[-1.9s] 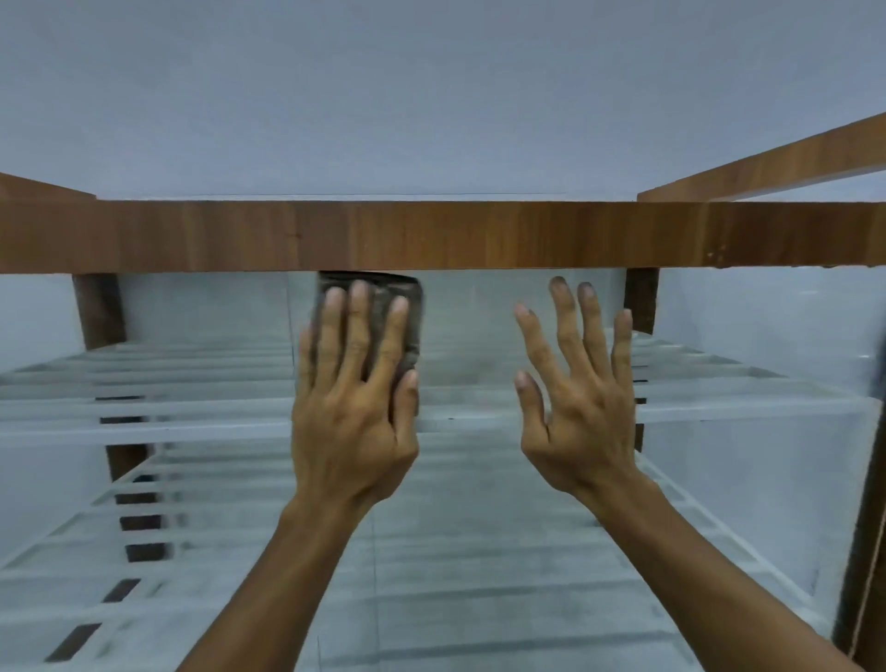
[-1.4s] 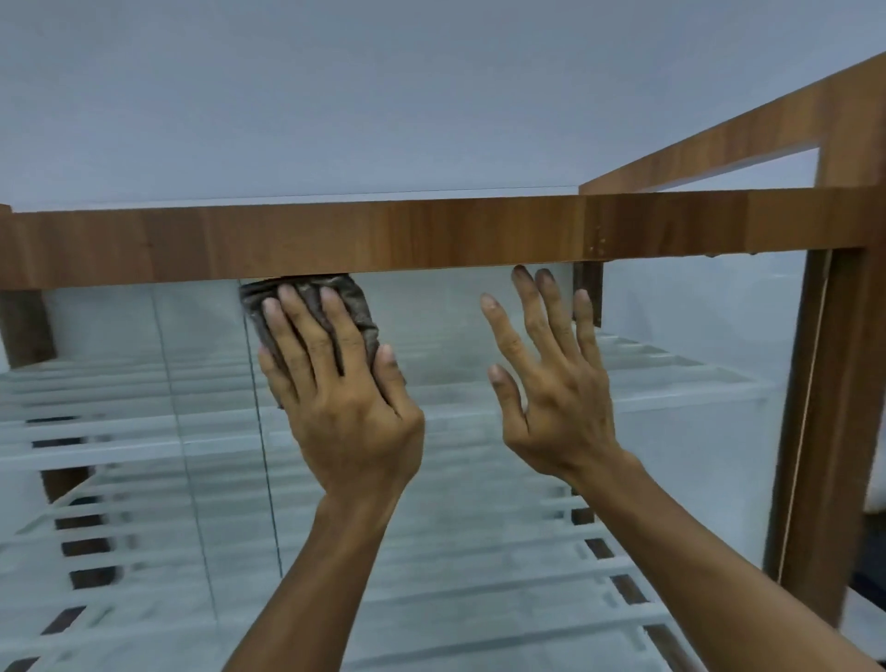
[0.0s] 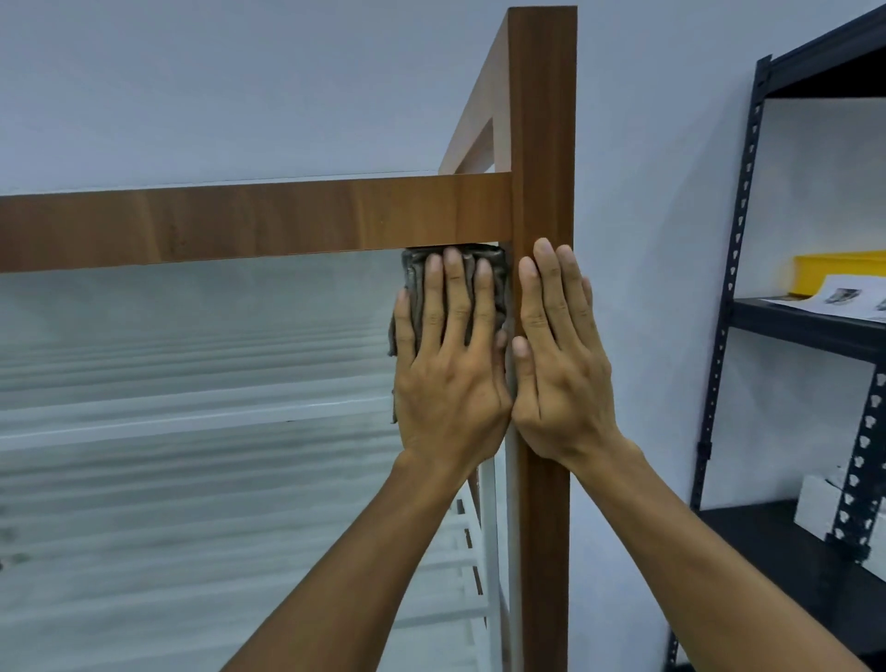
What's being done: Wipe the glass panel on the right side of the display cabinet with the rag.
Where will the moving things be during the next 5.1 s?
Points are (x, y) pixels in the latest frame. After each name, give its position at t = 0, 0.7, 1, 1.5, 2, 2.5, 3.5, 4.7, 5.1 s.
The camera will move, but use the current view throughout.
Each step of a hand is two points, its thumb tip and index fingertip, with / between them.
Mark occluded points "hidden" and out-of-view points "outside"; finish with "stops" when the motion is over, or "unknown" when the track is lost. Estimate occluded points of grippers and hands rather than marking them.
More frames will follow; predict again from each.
dark gray folded rag: (451, 301) (416, 310) (320, 313) (7, 333) outside outside (260, 363) (434, 397) (281, 408)
left hand: (495, 323)/(467, 258) (443, 361)/(442, 292) (352, 360)/(343, 293) (65, 374)/(32, 303) outside (4, 466)/outside (308, 402)/(281, 337) (461, 443)/(461, 384) (315, 444)/(301, 385)
right hand: (525, 327)/(538, 257) (489, 329)/(516, 260) (380, 342)/(401, 274) (66, 367)/(84, 295) outside (8, 418)/outside (332, 393)/(326, 335) (491, 401)/(521, 342) (340, 433)/(346, 371)

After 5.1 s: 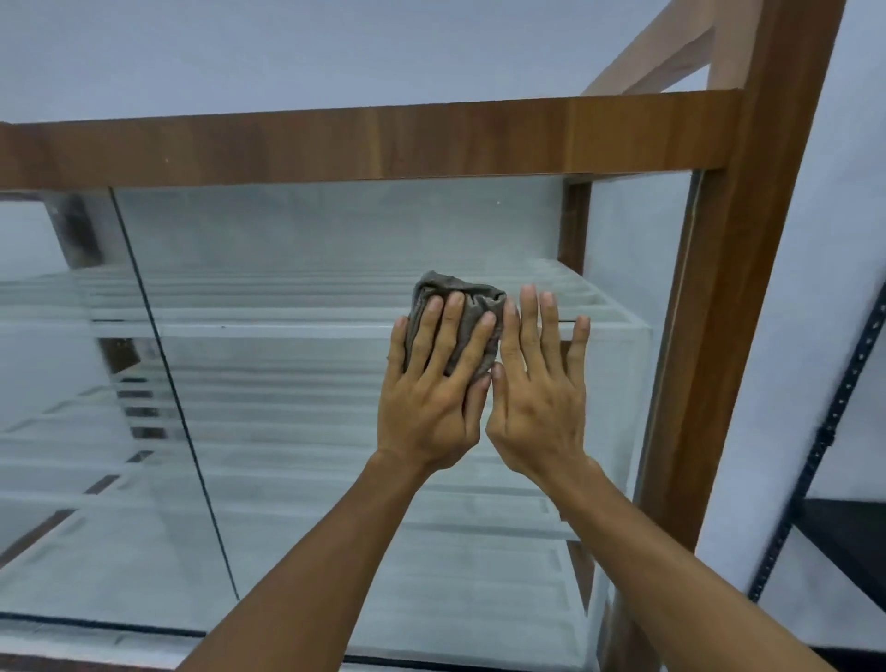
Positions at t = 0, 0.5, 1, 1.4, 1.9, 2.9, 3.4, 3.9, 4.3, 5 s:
dark gray folded rag: (454, 326) (266, 317) (124, 340) (140, 330) (258, 366) (492, 368) (614, 419) (511, 433) (356, 425) (187, 498)
left hand: (482, 362)/(474, 307) (300, 350)/(283, 297) (179, 364)/(132, 317) (190, 360)/(144, 310) (312, 393)/(279, 337) (524, 401)/(526, 344) (638, 460)/(668, 413) (537, 467)/(546, 420) (387, 449)/(377, 407) (234, 512)/(201, 471)
right hand: (506, 354)/(523, 296) (314, 351)/(321, 295) (248, 359)/(248, 301) (242, 363)/(237, 308) (335, 394)/(330, 336) (607, 419)/(628, 363) (640, 480)/(680, 419) (546, 475)/(573, 416) (397, 469)/(412, 410) (260, 468)/(254, 424)

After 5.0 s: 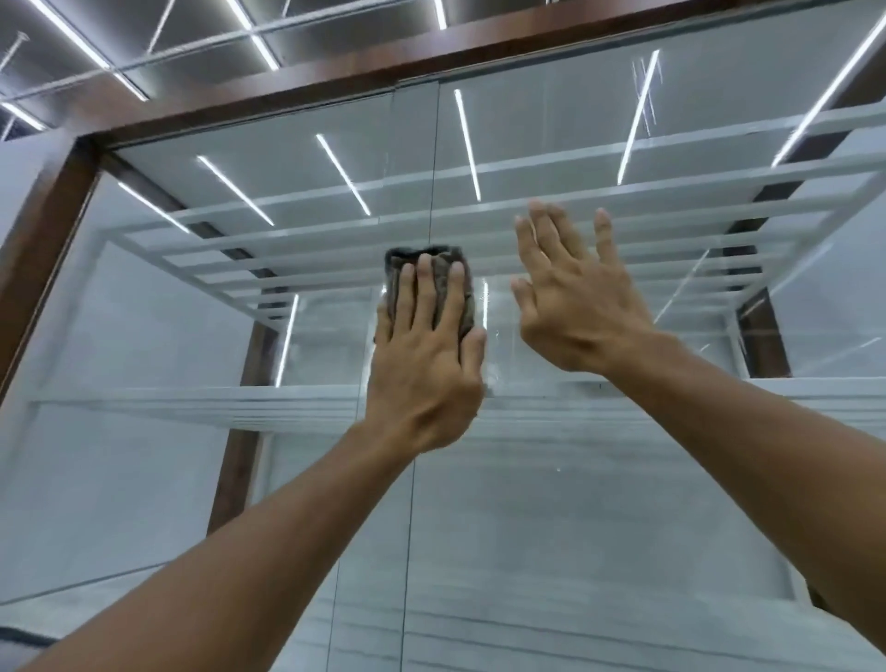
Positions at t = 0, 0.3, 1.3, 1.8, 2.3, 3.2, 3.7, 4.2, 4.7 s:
dark gray folded rag: (428, 294) (418, 271) (824, 263) outside outside (652, 286) (399, 346) (458, 391) (601, 385)
left hand: (477, 326)/(456, 258) (463, 296)/(437, 237) (867, 320)/(868, 233) outside outside (698, 331)/(680, 253) (445, 373)/(411, 310) (517, 433)/(487, 355) (647, 449)/(629, 360)
right hand: (518, 273)/(527, 208) (540, 289)/(535, 225) outside outside outside (727, 329)/(725, 253) (585, 374)/(579, 297) (559, 397)/(560, 318) (725, 407)/(704, 327)

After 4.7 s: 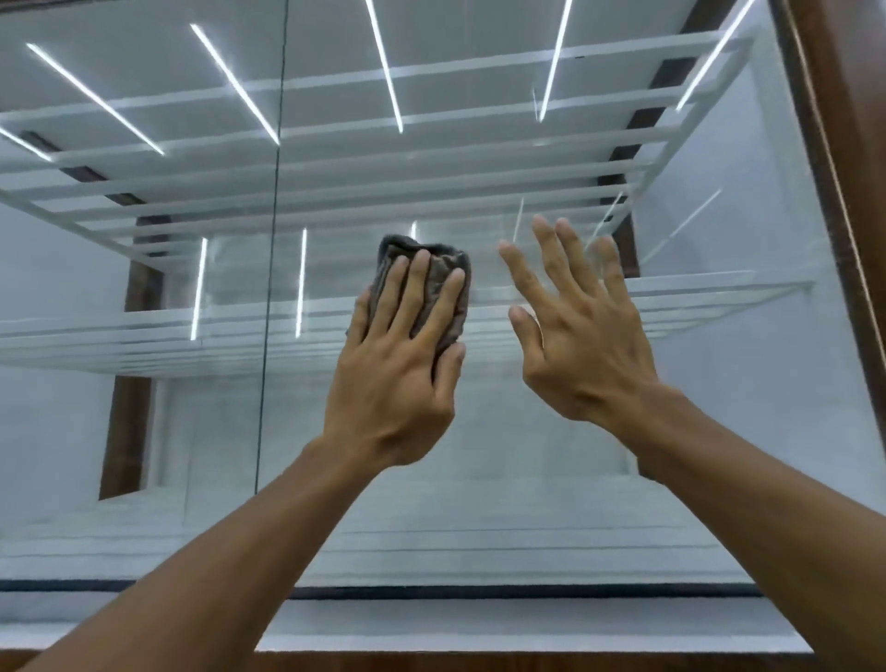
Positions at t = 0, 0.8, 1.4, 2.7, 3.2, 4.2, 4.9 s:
dark gray folded rag: (419, 291) (701, 251) (792, 285) (231, 337) (323, 380) (609, 281) (830, 331)
left hand: (455, 344)/(444, 268) (739, 303)/(736, 223) (846, 345)/(849, 264) (274, 371)/(243, 304) (378, 424)/(353, 352) (658, 326)/(640, 249) outside
right hand: (518, 305)/(511, 238) (811, 298)/(807, 221) (858, 317)/(863, 242) (369, 356)/(373, 281) (432, 399)/(426, 321) (708, 359)/(709, 284) outside

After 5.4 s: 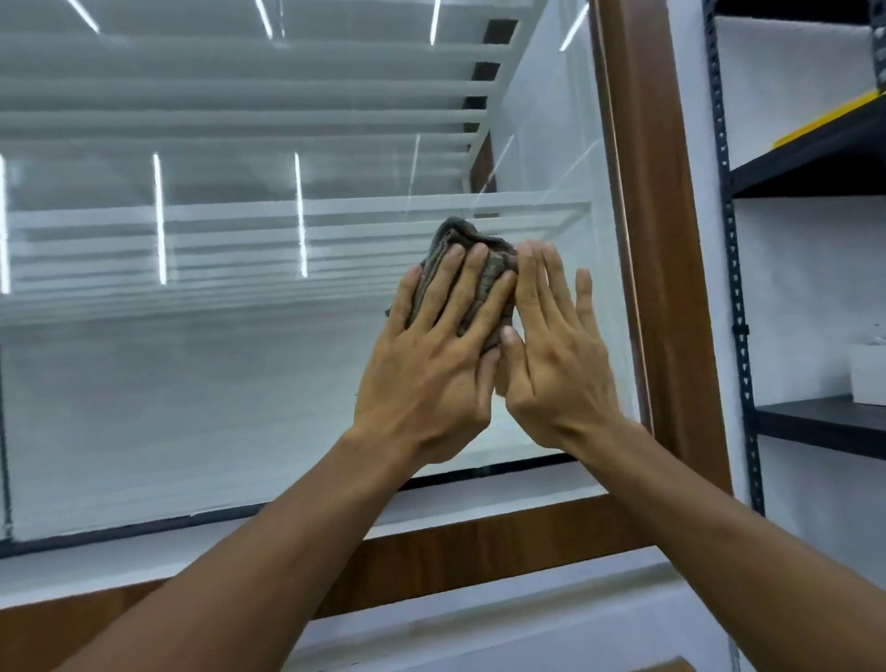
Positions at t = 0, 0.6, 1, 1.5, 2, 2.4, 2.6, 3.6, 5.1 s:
dark gray folded rag: (464, 280) (133, 307) outside (74, 303) (395, 239) (558, 285) (597, 337) (473, 427) (43, 277)
left hand: (495, 342)/(496, 266) (187, 366)/(159, 281) (77, 382)/(8, 305) (137, 357)/(107, 272) (438, 294)/(430, 214) (604, 347)/(604, 270) (633, 412)/(651, 339) (473, 494)/(519, 447) (99, 342)/(95, 259)
right hand: (509, 325)/(530, 250) (250, 358)/(250, 266) (206, 368)/(197, 274) (186, 367)/(172, 280) (508, 327)/(516, 260) (604, 396)/(623, 319) (611, 446)/(661, 368) (490, 483)/(537, 384) (128, 308)/(139, 220)

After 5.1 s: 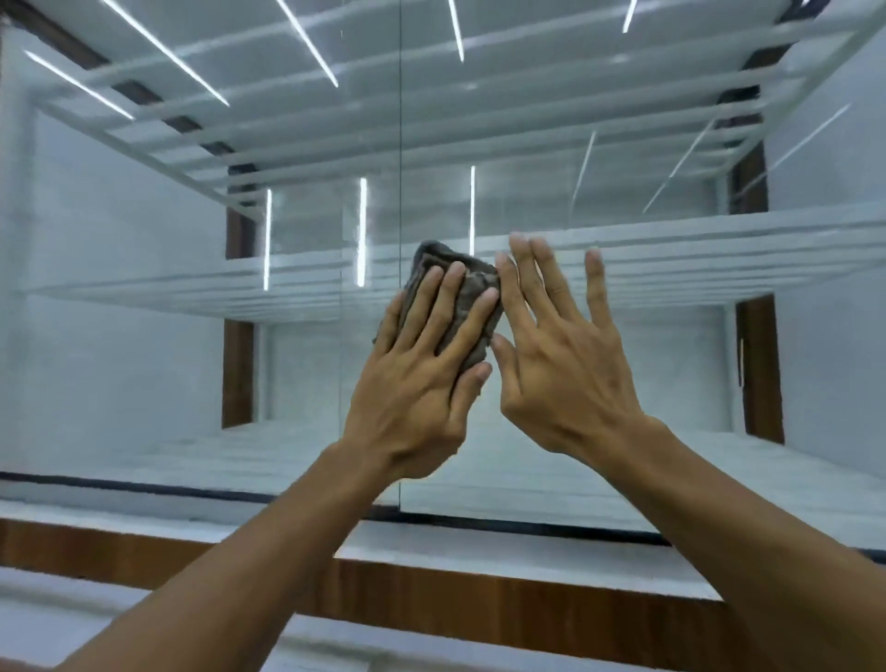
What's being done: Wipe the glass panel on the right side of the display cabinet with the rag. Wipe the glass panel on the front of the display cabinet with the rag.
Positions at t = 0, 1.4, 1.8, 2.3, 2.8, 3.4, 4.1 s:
dark gray folded rag: (446, 302) outside outside outside outside outside outside
left hand: (479, 359)/(479, 287) outside outside unknown
right hand: (500, 330)/(512, 252) outside outside unknown

